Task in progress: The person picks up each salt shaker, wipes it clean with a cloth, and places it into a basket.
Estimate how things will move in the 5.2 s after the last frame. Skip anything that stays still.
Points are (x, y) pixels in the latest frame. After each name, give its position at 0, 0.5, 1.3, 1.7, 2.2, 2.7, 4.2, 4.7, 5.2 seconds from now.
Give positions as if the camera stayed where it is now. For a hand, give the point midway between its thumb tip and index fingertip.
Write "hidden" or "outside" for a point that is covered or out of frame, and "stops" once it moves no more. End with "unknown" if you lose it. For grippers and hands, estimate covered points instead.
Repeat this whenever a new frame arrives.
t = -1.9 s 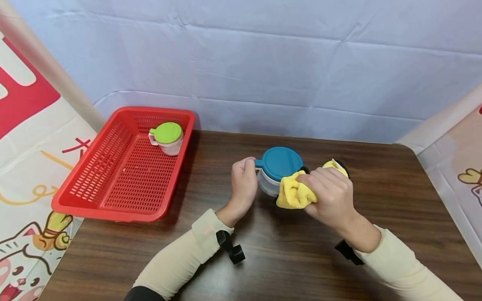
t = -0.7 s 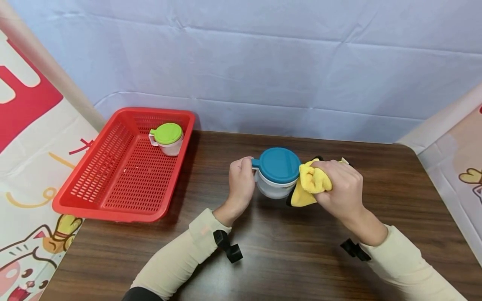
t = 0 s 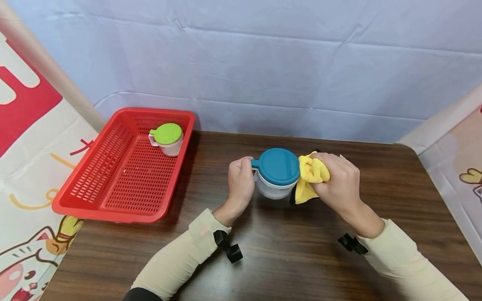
salt shaker with blue lid: (277, 173) (275, 170) (274, 166) (275, 165) (278, 164) (281, 163) (283, 165) (281, 169) (281, 171)
yellow cloth: (311, 176) (312, 173) (314, 185) (313, 195) (296, 200) (282, 192) (282, 190) (292, 193) (302, 191)
right hand: (316, 163) (318, 163) (322, 175) (319, 186) (302, 191) (288, 182) (296, 179) (301, 180) (310, 180)

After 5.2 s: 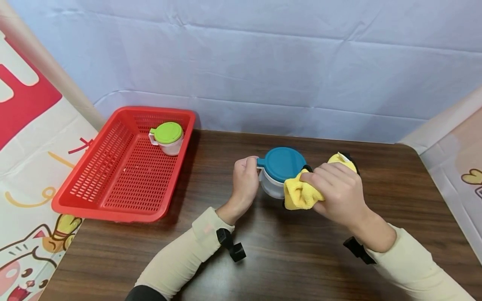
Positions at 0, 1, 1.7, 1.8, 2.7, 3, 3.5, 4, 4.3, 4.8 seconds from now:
salt shaker with blue lid: (282, 171) (281, 172) (281, 173) (281, 174) (277, 167) (278, 166) (279, 165) (283, 164) (288, 161) (288, 159)
yellow cloth: (304, 191) (315, 183) (318, 172) (318, 171) (323, 174) (322, 183) (314, 196) (292, 197) (283, 188) (279, 183)
right hand: (311, 180) (321, 172) (324, 161) (324, 159) (331, 163) (330, 173) (321, 188) (298, 187) (292, 179) (297, 176)

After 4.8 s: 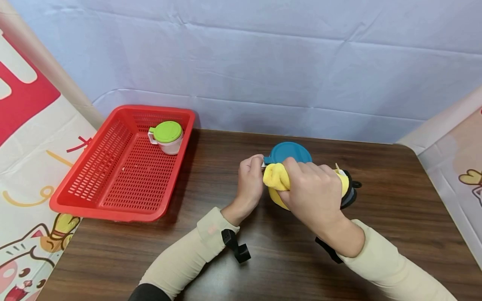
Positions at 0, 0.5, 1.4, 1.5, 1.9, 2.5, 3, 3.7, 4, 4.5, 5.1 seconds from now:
salt shaker with blue lid: (288, 159) (287, 159) (281, 167) (281, 168) (282, 169) (280, 169) (280, 169) (280, 171) (281, 174) (279, 174) (278, 169)
yellow cloth: (279, 182) (279, 184) (299, 189) (301, 189) (307, 188) (311, 184) (314, 180) (316, 172) (318, 169) (320, 175) (311, 195)
left hand: (265, 166) (265, 166) (261, 164) (261, 164) (260, 165) (258, 162) (258, 161) (258, 162) (258, 163) (256, 161) (256, 160)
right hand: (296, 176) (296, 177) (313, 176) (314, 176) (313, 174) (318, 170) (324, 166) (324, 157) (327, 156) (328, 163) (318, 183)

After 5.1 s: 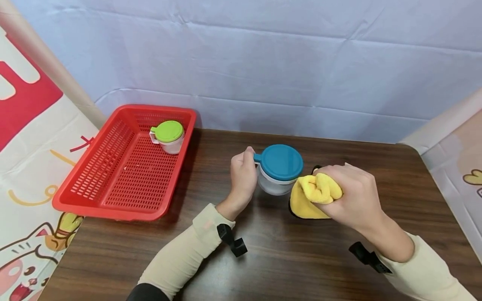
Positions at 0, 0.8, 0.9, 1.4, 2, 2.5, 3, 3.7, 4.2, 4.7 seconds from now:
salt shaker with blue lid: (279, 169) (285, 159) (285, 159) (284, 158) (280, 163) (280, 166) (280, 168) (281, 170) stops
yellow cloth: (313, 195) (277, 183) (276, 183) (275, 182) (285, 187) (298, 187) (307, 185) (317, 180) (320, 172) (319, 176)
right hand: (319, 183) (291, 178) (291, 177) (292, 176) (300, 177) (309, 175) (313, 173) (323, 168) (325, 161) (322, 165)

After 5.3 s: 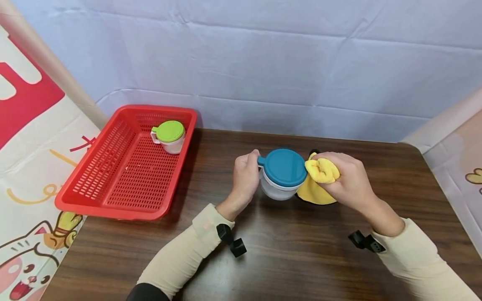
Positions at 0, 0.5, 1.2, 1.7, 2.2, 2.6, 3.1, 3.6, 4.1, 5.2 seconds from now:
salt shaker with blue lid: (282, 174) (284, 176) (285, 179) (285, 179) (284, 180) (284, 183) (286, 186) (284, 181) (280, 178) (277, 173)
yellow cloth: (319, 178) (319, 175) (321, 173) (318, 168) (312, 164) (306, 165) (305, 167) (312, 164) (318, 168) (312, 189)
right hand: (318, 166) (316, 164) (310, 158) (305, 150) (292, 150) (282, 155) (282, 160) (293, 147) (310, 144) (314, 179)

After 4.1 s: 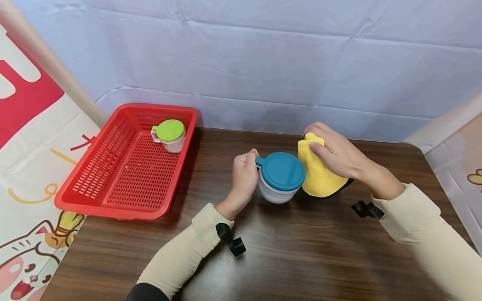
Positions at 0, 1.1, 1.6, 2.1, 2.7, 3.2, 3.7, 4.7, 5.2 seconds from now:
yellow cloth: (320, 168) (314, 189) (313, 186) (314, 185) (317, 178) (315, 173) (312, 167) (289, 151) (282, 152)
right hand: (312, 144) (316, 179) (312, 176) (314, 174) (319, 163) (313, 156) (303, 148) (281, 150) (276, 154)

